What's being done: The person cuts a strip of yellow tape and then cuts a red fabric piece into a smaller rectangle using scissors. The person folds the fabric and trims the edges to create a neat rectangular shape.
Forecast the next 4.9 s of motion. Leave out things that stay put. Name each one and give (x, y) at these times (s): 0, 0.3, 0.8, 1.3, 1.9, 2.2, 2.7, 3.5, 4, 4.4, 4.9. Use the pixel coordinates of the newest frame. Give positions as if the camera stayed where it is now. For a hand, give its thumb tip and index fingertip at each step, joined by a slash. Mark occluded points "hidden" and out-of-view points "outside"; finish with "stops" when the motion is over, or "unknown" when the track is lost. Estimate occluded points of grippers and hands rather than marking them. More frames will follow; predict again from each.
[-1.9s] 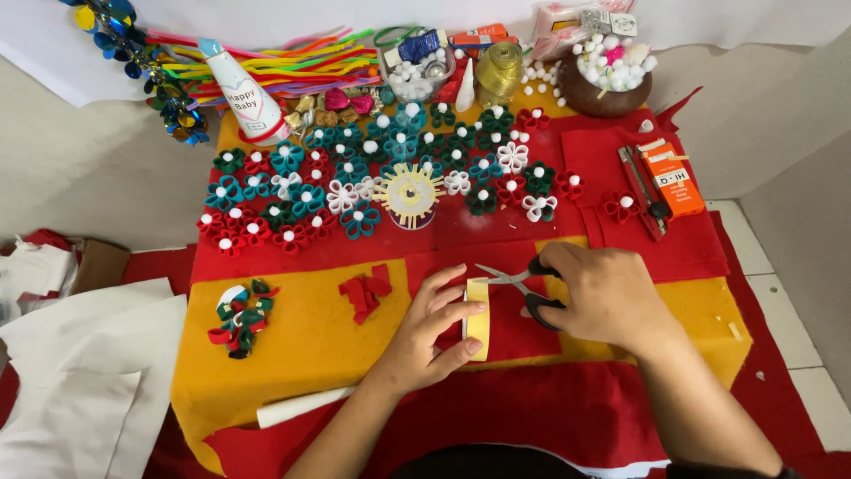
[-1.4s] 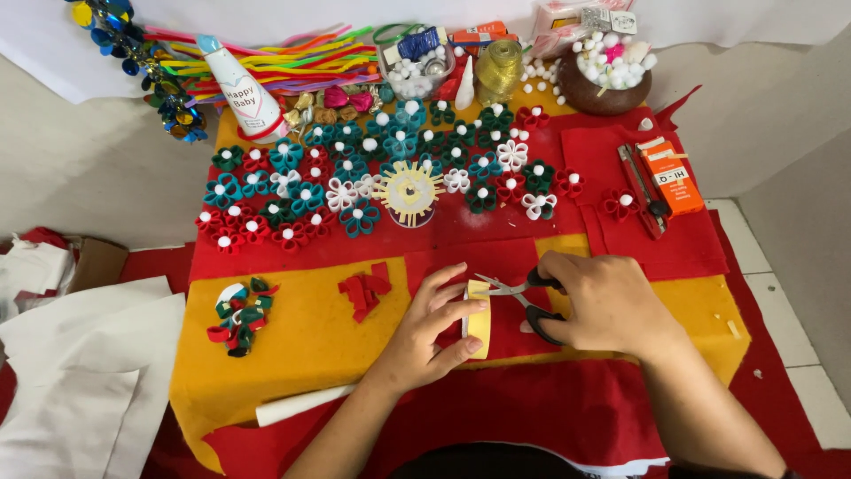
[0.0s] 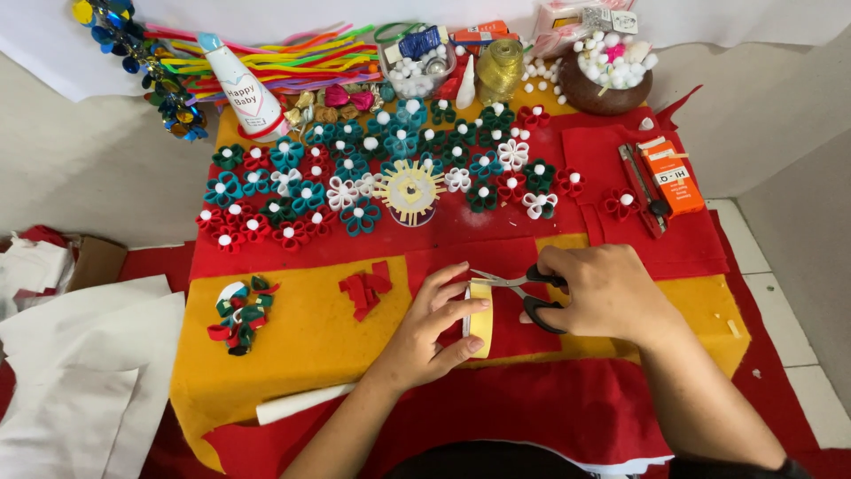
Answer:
roll of yellow tape: (479, 319) (479, 320) (480, 319) (480, 318) (479, 319) (479, 319) (477, 321) (479, 320) (458, 298) (446, 298) (453, 302)
black-handled scissors: (519, 285) (519, 285) (520, 285) (517, 284) (517, 284) (518, 284) (519, 285) (523, 284) (525, 276) (505, 298) (495, 305)
small strip of yellow tape: hidden hidden hidden hidden hidden hidden hidden (482, 276) (488, 264) (465, 290) (454, 301)
left hand: (481, 344)/(488, 307) (481, 344)/(488, 307) (481, 345)/(488, 307) (486, 348)/(487, 305) (487, 347)/(486, 305) (487, 346)/(486, 307) (485, 347)/(486, 306) (488, 349)/(487, 308) (473, 329)/(439, 288) (451, 302)/(436, 275) (449, 304)/(447, 299)
right hand: (534, 315)/(549, 283) (534, 316)/(549, 283) (537, 315)/(551, 286) (535, 313)/(549, 285) (538, 315)/(550, 284) (538, 314)/(551, 283) (539, 311)/(551, 282) (548, 306)/(553, 281) (551, 298)/(559, 274) (533, 319)/(536, 294) (524, 324)/(522, 296)

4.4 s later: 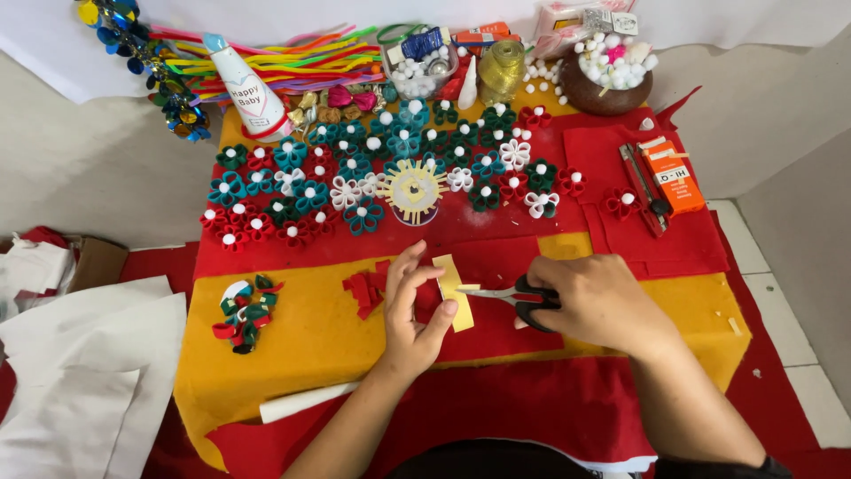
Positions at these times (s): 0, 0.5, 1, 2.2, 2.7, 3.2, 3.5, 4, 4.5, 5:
black-handled scissors: (508, 295) (498, 302) (495, 305) (504, 330) (501, 324) (500, 319) (519, 292) (550, 272) (541, 277) (536, 280)
small strip of yellow tape: (468, 287) (458, 298) (444, 299) (481, 292) (482, 291) (475, 295) (414, 263) (383, 193) (393, 182) (392, 184)
left hand: (455, 299)/(441, 272) (453, 301)/(451, 296) (438, 293)/(440, 294) (456, 344)/(473, 294) (459, 340)/(476, 292) (456, 340)/(474, 291) (405, 297)/(412, 263) (375, 198)/(379, 189) (384, 182)/(391, 178) (389, 187)/(388, 183)
right hand: (536, 316)/(539, 291) (527, 321)/(526, 293) (527, 321)/(523, 292) (503, 367)/(506, 348) (491, 363)/(526, 341) (488, 361)/(524, 334) (503, 323)/(532, 294) (532, 287)/(563, 278) (525, 297)/(559, 284) (521, 302)/(553, 287)

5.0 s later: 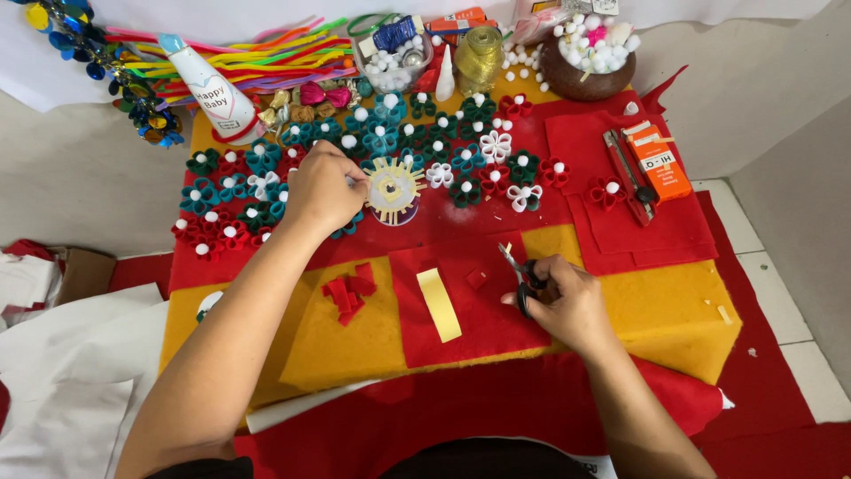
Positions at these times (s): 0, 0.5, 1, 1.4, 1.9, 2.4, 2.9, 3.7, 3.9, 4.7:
left hand: (364, 186)/(364, 182) (360, 176)/(359, 171) (364, 185)/(370, 181) (362, 186)/(365, 184) (364, 185)/(368, 181) (362, 183)/(364, 179) (364, 174)/(352, 174) (360, 181)/(362, 176) (358, 181)/(362, 177) (363, 150)/(356, 143)

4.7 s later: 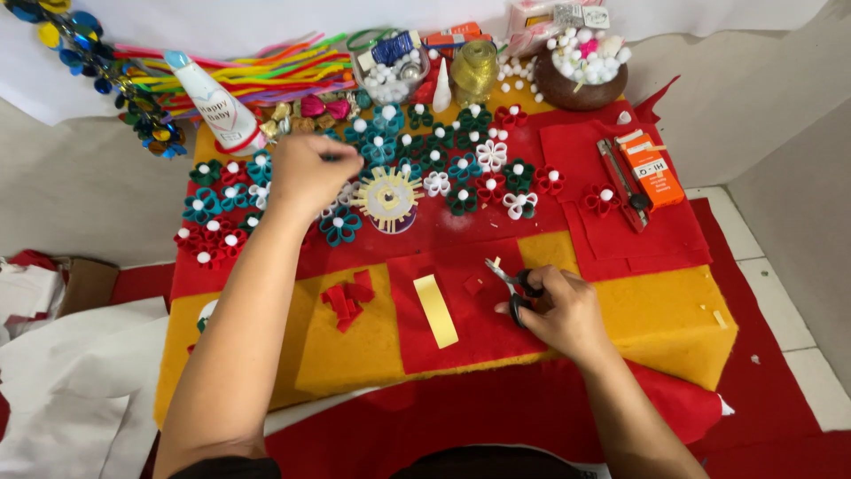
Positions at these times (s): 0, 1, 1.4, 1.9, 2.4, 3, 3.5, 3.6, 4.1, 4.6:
roll of yellow tape: (436, 311) (436, 311) (436, 311) (436, 311) (436, 311) (436, 311) (436, 311) (436, 311) (509, 272) (548, 275)
black-handled scissors: (512, 285) (501, 287) (499, 285) (527, 266) hidden hidden hidden hidden (474, 283) (474, 283)
left hand: (363, 159)/(356, 152) (420, 216)/(420, 172) (383, 272)/(360, 211) (392, 275)/(369, 212) (391, 277)/(367, 215) (390, 278)/(366, 219) (373, 287)/(362, 228) (348, 290)/(367, 252) (253, 318)/(279, 343) (260, 325)/(294, 310)
right hand: (504, 305)/(529, 288) (508, 307)/(521, 282) (504, 303)/(517, 278) (548, 285)/(564, 269) (402, 205)/(382, 203) (387, 201)/(378, 214) (411, 182)/(399, 179) (432, 204)/(440, 198) (505, 317)/(510, 311) (604, 253)/(626, 265)

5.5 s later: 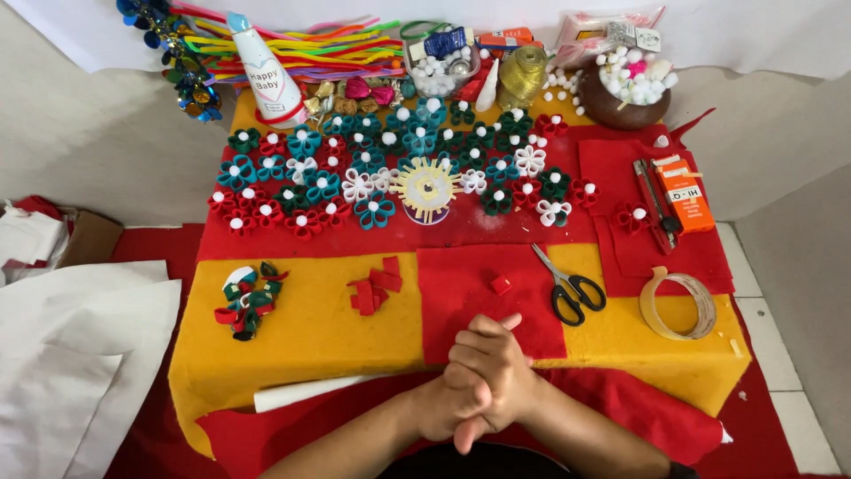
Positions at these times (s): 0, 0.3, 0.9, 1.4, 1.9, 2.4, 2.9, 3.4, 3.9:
small red felt loop: (500, 285) (500, 285) (501, 284) (507, 286) (512, 283) (389, 301) (373, 298) stops
bunch of red felt strips: (374, 286) (374, 286) (385, 278) (384, 269) (380, 266) stops
left hand: (458, 403)/(536, 392) (509, 455)/(514, 382) (389, 283)/(389, 265) (378, 278)/(368, 235) (382, 264)/(384, 251) (365, 258)/(361, 245) (367, 259)/(365, 246) (459, 367)/(450, 339) (446, 354)/(447, 355)
right hand: (457, 445)/(456, 380) (537, 399)/(467, 383) (495, 293)/(495, 272) (521, 279)/(505, 274) (508, 288)/(506, 283) (411, 314)/(394, 310) (436, 335)/(423, 315) (570, 312)/(573, 282) (581, 313)/(589, 295)

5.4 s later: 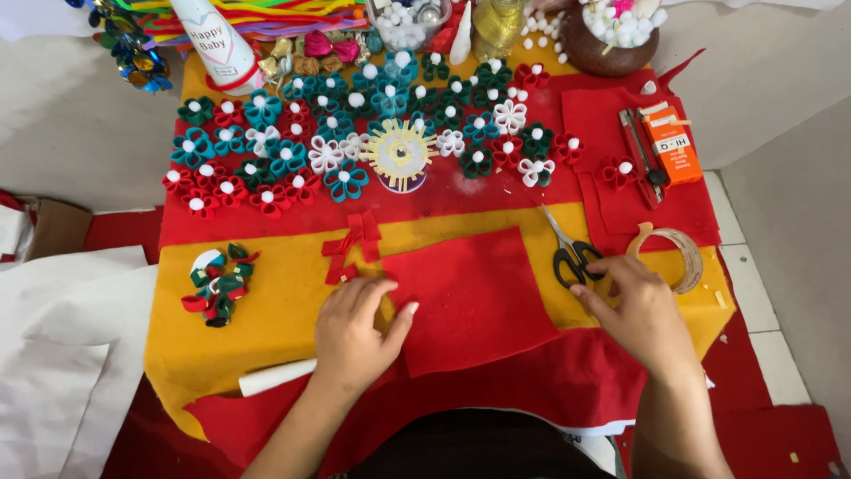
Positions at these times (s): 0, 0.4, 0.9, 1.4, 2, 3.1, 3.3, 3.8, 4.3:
black-handled scissors: (569, 247) (576, 258) (584, 241) (536, 247) (548, 250) (557, 233) (558, 236) (573, 309) (493, 397)
square of red felt: (468, 299) (468, 296) (467, 288) (467, 293) (461, 284) (489, 250) (489, 253) (491, 259) (495, 263)
left hand: (412, 305)/(394, 287) (491, 438)/(523, 367) (497, 415)/(491, 317) (457, 320)/(443, 323) (463, 325)/(452, 254) (440, 310)/(443, 258) (443, 314)/(449, 267) (446, 319)/(449, 285) (462, 336)/(463, 293)
right hand: (575, 292)/(589, 269) (573, 284)/(596, 273) (565, 272)/(589, 243) (503, 272)/(519, 238) (513, 275)/(527, 242) (536, 261)/(562, 227) (538, 265)/(561, 240) (555, 350)/(545, 310) (509, 402)/(482, 419)

